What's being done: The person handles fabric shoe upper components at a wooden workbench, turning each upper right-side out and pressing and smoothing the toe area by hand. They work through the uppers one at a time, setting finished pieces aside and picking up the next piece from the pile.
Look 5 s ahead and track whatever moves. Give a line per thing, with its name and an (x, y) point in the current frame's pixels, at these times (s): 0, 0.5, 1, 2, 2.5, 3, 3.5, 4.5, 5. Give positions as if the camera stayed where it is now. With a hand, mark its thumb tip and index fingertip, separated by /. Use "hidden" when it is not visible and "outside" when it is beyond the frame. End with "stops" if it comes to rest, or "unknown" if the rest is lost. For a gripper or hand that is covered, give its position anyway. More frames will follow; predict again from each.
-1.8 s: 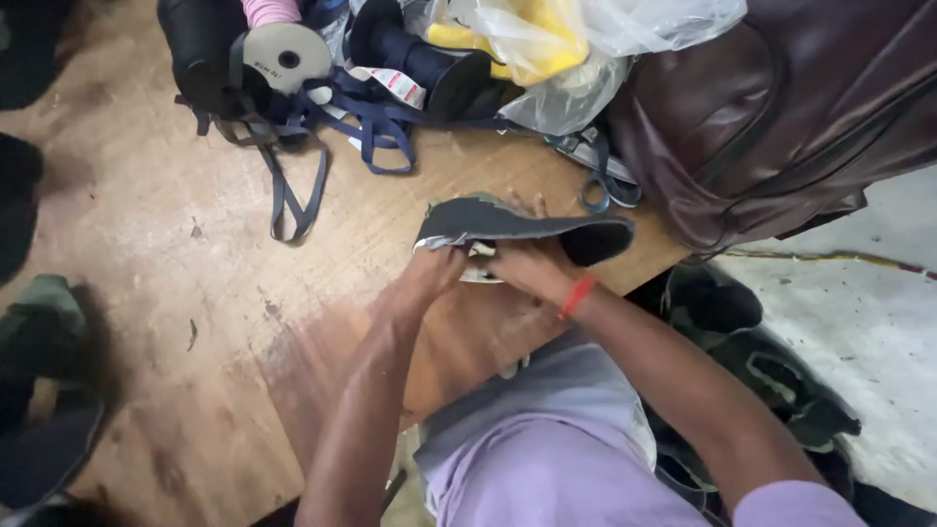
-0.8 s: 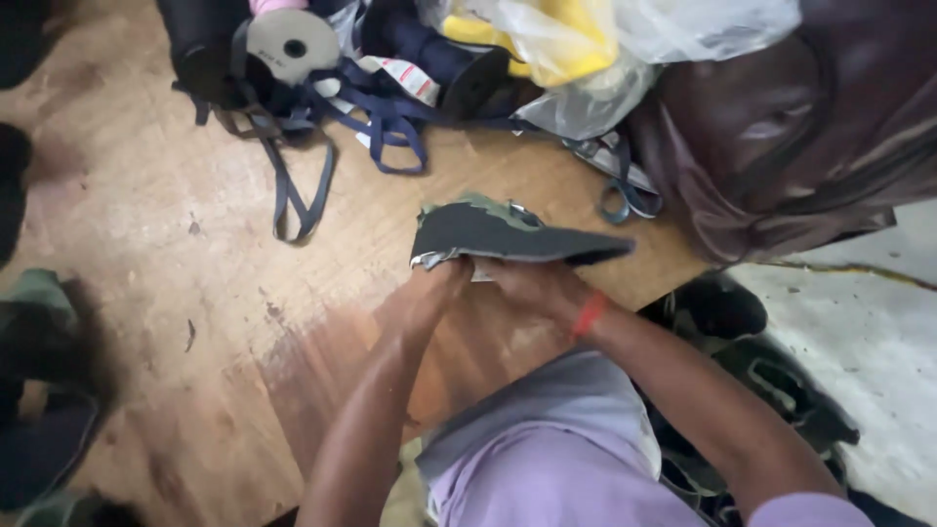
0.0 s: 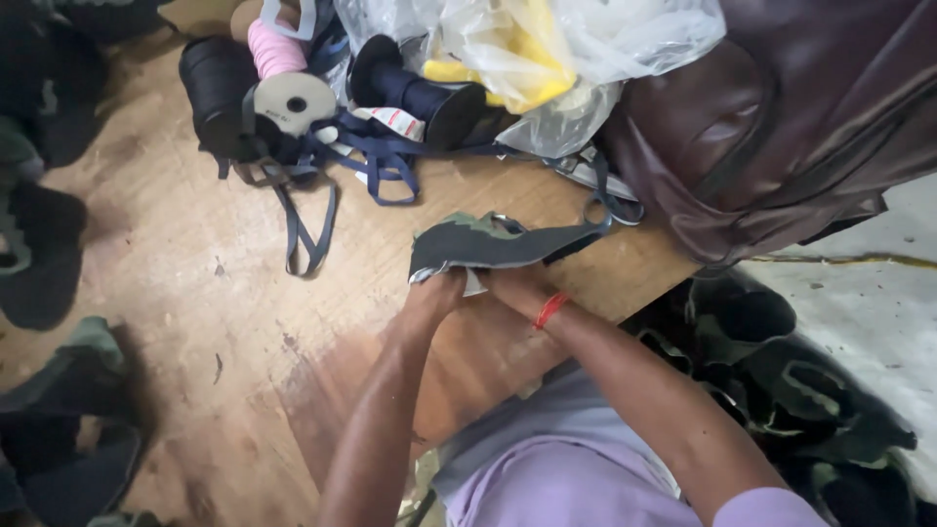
left hand: (462, 255)/(474, 242) (452, 265)/(469, 240) (459, 285)/(457, 270) (461, 283)/(463, 263) (458, 271)/(461, 259) (430, 277)/(428, 276) (457, 299)/(461, 285) (447, 279)/(446, 262) (456, 274)/(454, 250)
right hand: (477, 265)/(474, 236) (486, 258)/(482, 246) (481, 241)/(497, 237) (515, 259)/(485, 228) (478, 256)/(469, 224) (465, 244)/(454, 224) (489, 241)/(484, 223) (478, 255)/(471, 234) (497, 258)/(482, 240)

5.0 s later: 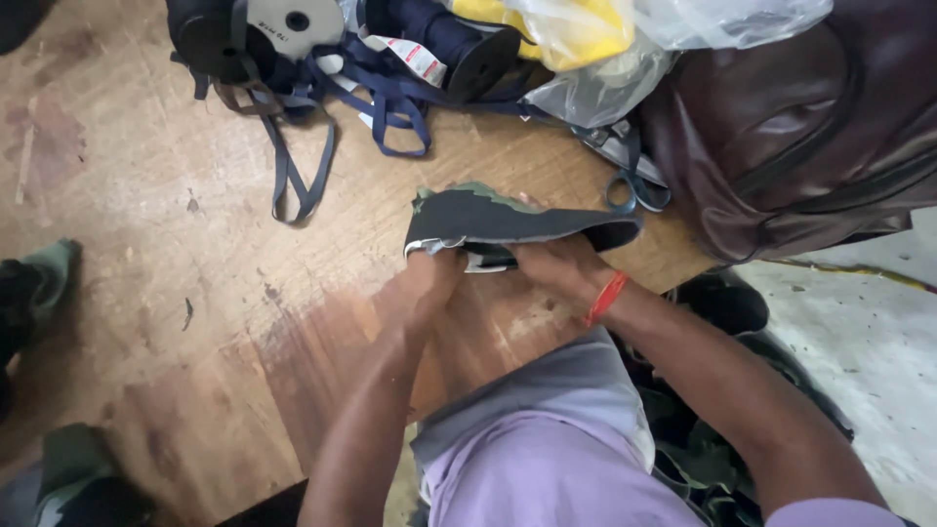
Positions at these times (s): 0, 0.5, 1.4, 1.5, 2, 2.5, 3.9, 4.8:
black fabric shoe upper with green collar: (509, 222) (502, 224) (509, 220) (506, 225) (531, 213) stops
left hand: (459, 246)/(459, 221) (470, 247)/(465, 232) (459, 259)/(459, 253) (453, 245)/(453, 243) (473, 243)/(484, 227) (476, 261)/(473, 259) (478, 236)/(484, 227) (468, 242)/(470, 239)
right hand: (510, 236)/(496, 215) (493, 225)/(487, 210) (500, 235)/(490, 217) (496, 240)/(488, 216) (534, 239)/(518, 210) (521, 250)/(513, 232) (505, 245)/(496, 231) (525, 214)/(520, 204)

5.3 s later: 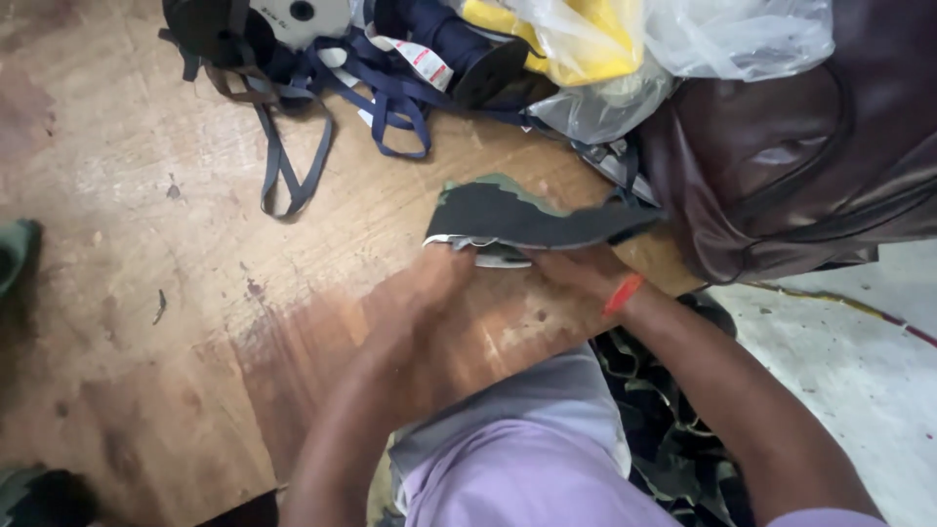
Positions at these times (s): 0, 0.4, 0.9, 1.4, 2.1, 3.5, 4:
black fabric shoe upper with green collar: (527, 222) (532, 215) (528, 240) (526, 230) (512, 228) (525, 202) (510, 195)
left hand: (465, 243)/(463, 246) (458, 282)/(461, 269) (462, 291)/(468, 274) (451, 293)/(444, 298) (449, 288)/(445, 295) (436, 226)/(431, 174) (470, 283)/(448, 241)
right hand: (519, 242)/(509, 222) (521, 238)/(519, 216) (548, 275)/(514, 253) (512, 304)/(500, 267) (510, 267)/(491, 245) (457, 262)/(451, 248) (509, 252)/(508, 224)

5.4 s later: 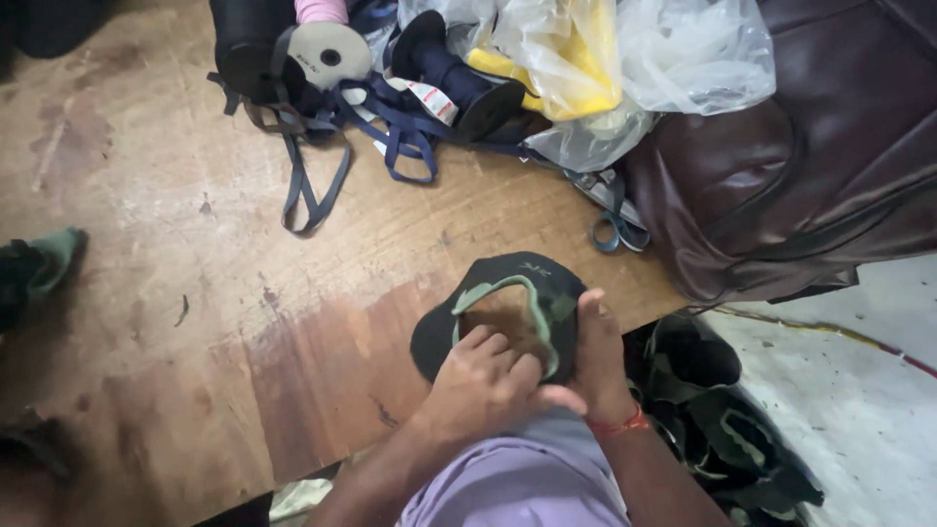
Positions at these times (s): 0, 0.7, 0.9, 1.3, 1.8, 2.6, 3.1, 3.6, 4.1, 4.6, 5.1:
black fabric shoe upper with green collar: (498, 315) (508, 334) (518, 329) (519, 316) (512, 333) (541, 328) (555, 297) (570, 285) (550, 340) (589, 335) (590, 311)
left hand: (573, 406)/(513, 383) (484, 288)/(508, 289) (482, 279)/(510, 294) (498, 302)/(504, 305) (546, 354)/(540, 326) (536, 416)/(537, 389) (535, 369)/(539, 323) (519, 374)/(516, 364) (476, 401)/(474, 375) (540, 381)/(522, 340) (573, 374)/(530, 372)
right hand: (600, 293)/(544, 297) (533, 404)/(510, 341) (553, 409)/(520, 366) (599, 320)/(550, 350) (594, 306)/(540, 332) (634, 350)/(569, 338) (623, 319)/(597, 276) (659, 380)/(669, 324) (534, 426)/(537, 371) (559, 354)/(579, 325) (577, 345)/(596, 317)

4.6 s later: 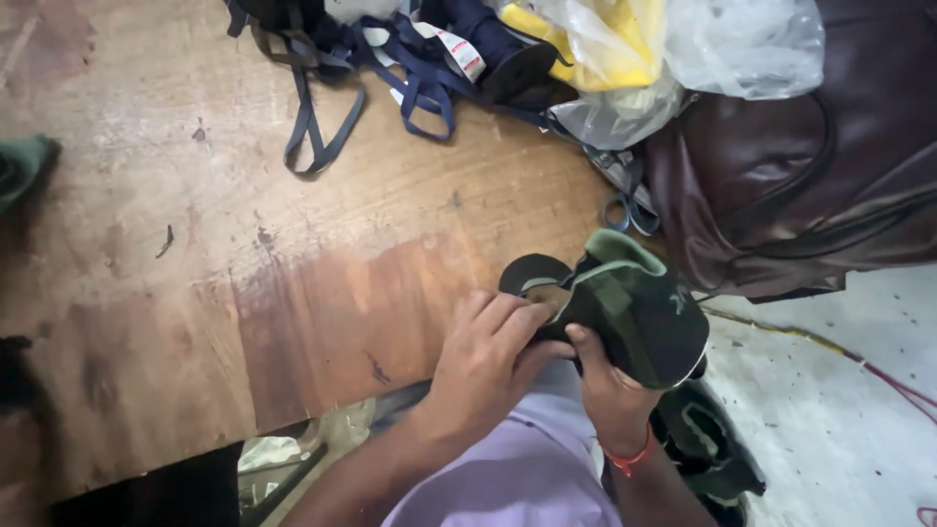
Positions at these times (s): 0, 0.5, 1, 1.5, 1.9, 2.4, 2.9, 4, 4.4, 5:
black fabric shoe upper with green collar: (615, 307) (613, 283) (549, 310) (515, 322) (490, 294) (517, 319) (528, 333) (556, 288) (560, 299) (573, 322)
left hand: (562, 351)/(549, 308) (592, 345)/(547, 340) (642, 393)/(611, 307) (565, 343)/(514, 238) (519, 289)/(471, 247) (480, 278)/(462, 253) (506, 289)/(490, 245) (475, 275)/(482, 243) (480, 284)/(494, 249) (479, 308)/(493, 265)
right hand: (578, 324)/(603, 297) (596, 316)/(614, 290) (584, 320)/(600, 282) (553, 288)/(519, 297) (522, 365)/(544, 261) (527, 323)/(542, 248) (533, 306)/(543, 259) (549, 314)/(613, 252) (555, 324)/(616, 265) (573, 313)/(621, 252)

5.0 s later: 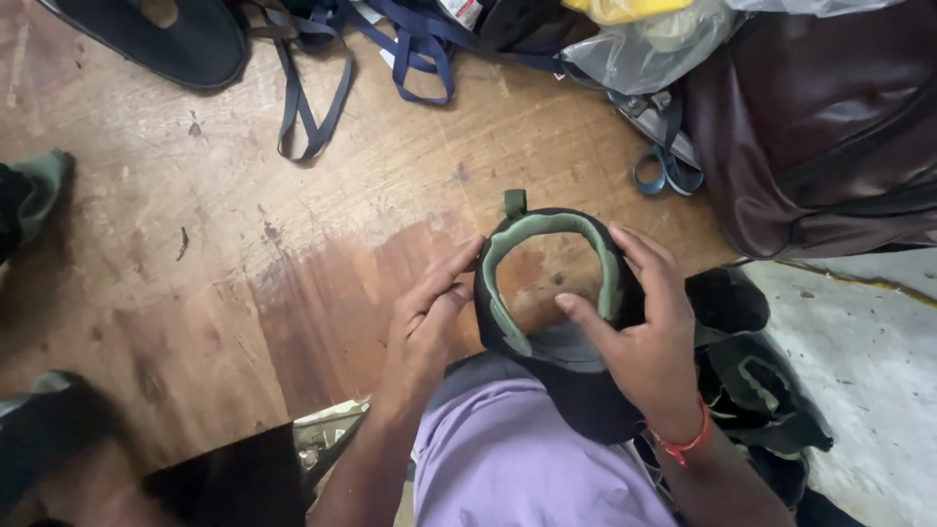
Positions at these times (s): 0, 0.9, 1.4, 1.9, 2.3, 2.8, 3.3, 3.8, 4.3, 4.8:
black fabric shoe upper with green collar: (564, 307) (557, 349) (570, 365) (557, 363) (568, 294) (540, 206) (544, 203) (530, 168) (514, 190) (520, 196)
left hand: (462, 293)/(477, 245) (512, 295)/(498, 249) (475, 300)/(482, 266) (462, 298)/(448, 243) (461, 293)/(480, 252) (446, 209)/(469, 162) (511, 287)/(522, 272) (487, 226)/(475, 218) (467, 227)/(470, 227) (472, 222)/(473, 216)
right hand: (563, 297)/(617, 227) (573, 301)/(575, 259) (595, 260)/(567, 281) (567, 285)/(549, 271) (564, 188)/(541, 228) (499, 279)/(483, 240) (513, 239)/(498, 205) (514, 195)/(501, 177) (511, 216)/(500, 188) (516, 227)/(506, 204)

